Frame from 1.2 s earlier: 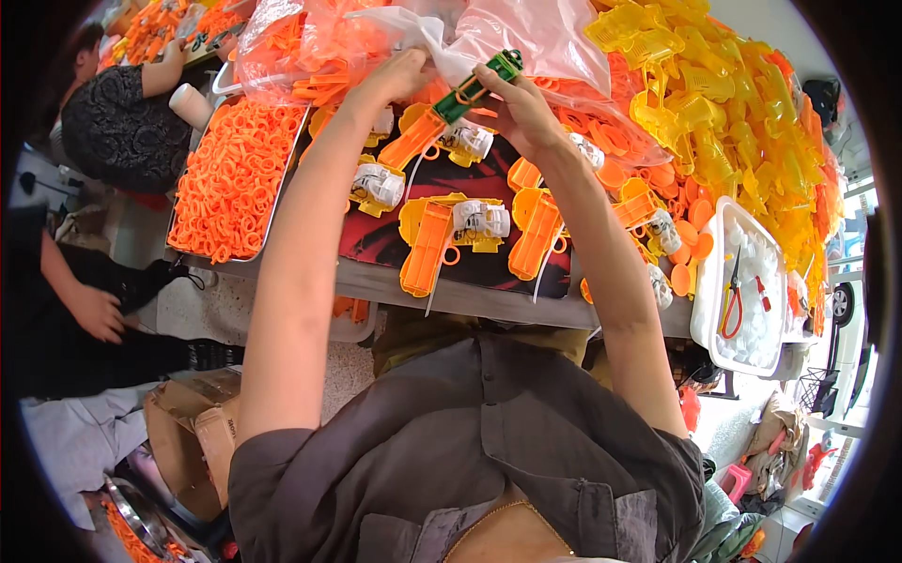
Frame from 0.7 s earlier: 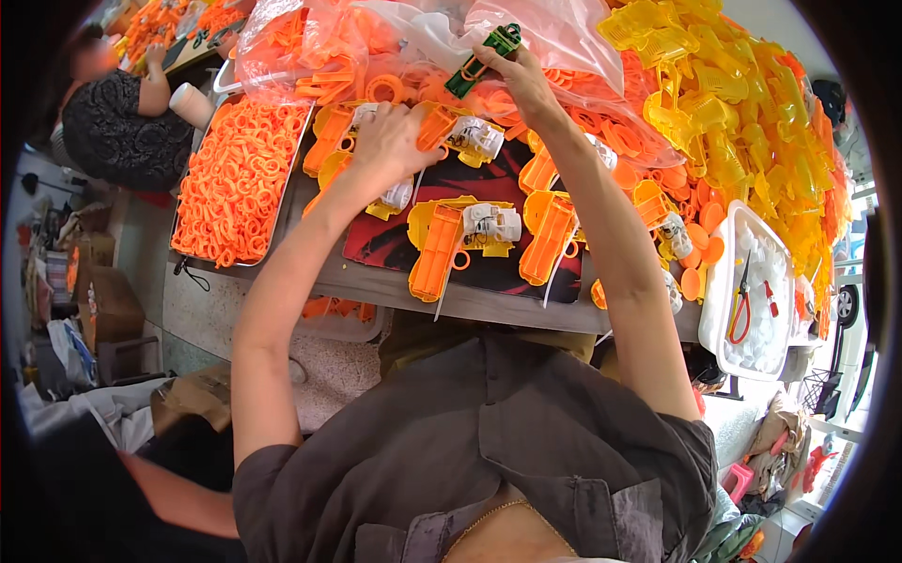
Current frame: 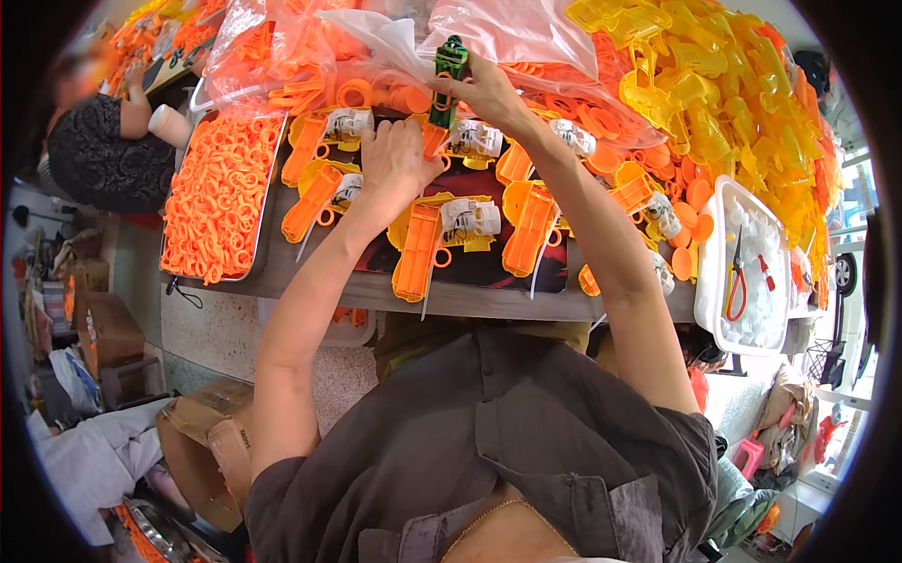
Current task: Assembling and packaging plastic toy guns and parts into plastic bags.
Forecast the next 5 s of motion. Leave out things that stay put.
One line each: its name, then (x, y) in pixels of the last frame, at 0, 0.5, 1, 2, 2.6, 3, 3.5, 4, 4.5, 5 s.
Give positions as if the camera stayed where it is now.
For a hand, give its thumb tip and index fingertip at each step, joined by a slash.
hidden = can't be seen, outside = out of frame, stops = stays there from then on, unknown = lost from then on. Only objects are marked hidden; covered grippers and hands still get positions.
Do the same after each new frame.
green battery holder tool: (447, 80) (446, 82) (461, 116) (427, 152) (446, 137) (434, 150) (424, 129) (332, 142) (332, 142) (384, 73)
left hand: (434, 160)/(417, 132) (433, 162)/(416, 139) (429, 248)/(398, 208) (434, 240)/(411, 228) (435, 240)/(411, 231) (437, 242)/(413, 229) (321, 211)/(304, 184) (337, 225)/(316, 202) (339, 227)/(320, 208) (329, 143)/(312, 128)
right hand: (429, 83)/(443, 72) (429, 83)/(443, 74) (447, 106)/(449, 107) (406, 159)/(415, 134) (424, 140)/(433, 130) (415, 153)/(425, 138) (404, 122)/(412, 118) (311, 146)/(335, 135) (312, 149)/(335, 134) (365, 65)/(376, 61)

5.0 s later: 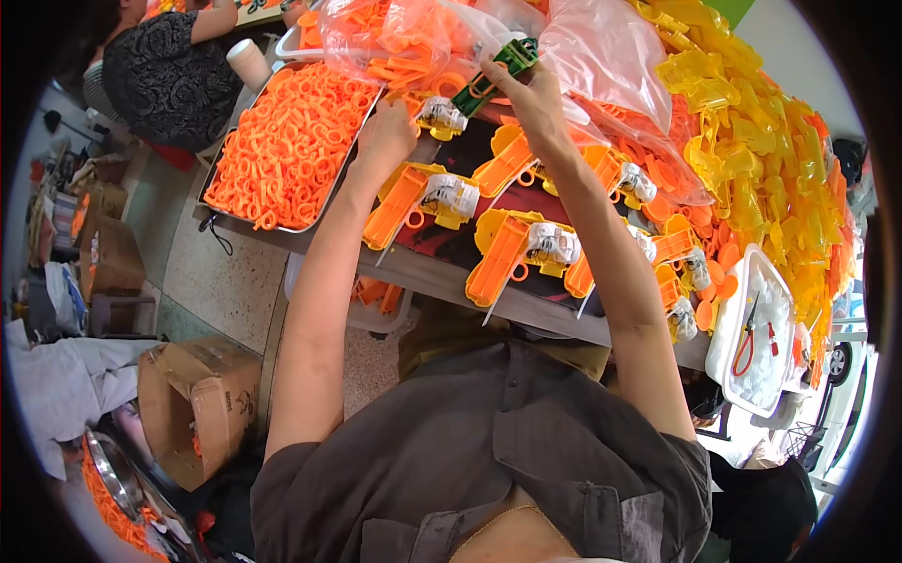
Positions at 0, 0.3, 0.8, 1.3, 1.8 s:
green battery holder tool: (495, 76) (447, 67) (435, 71) (430, 71) (277, 84)
left hand: (412, 125)/(398, 107) (421, 141)/(408, 111) (418, 145)/(407, 120) (445, 83)/(434, 44) (282, 90)/(267, 77)
right hand: (482, 62)/(487, 62) (433, 60)/(446, 63) (417, 68)/(439, 64) (439, 50)/(439, 58) (546, 244)/(531, 210)

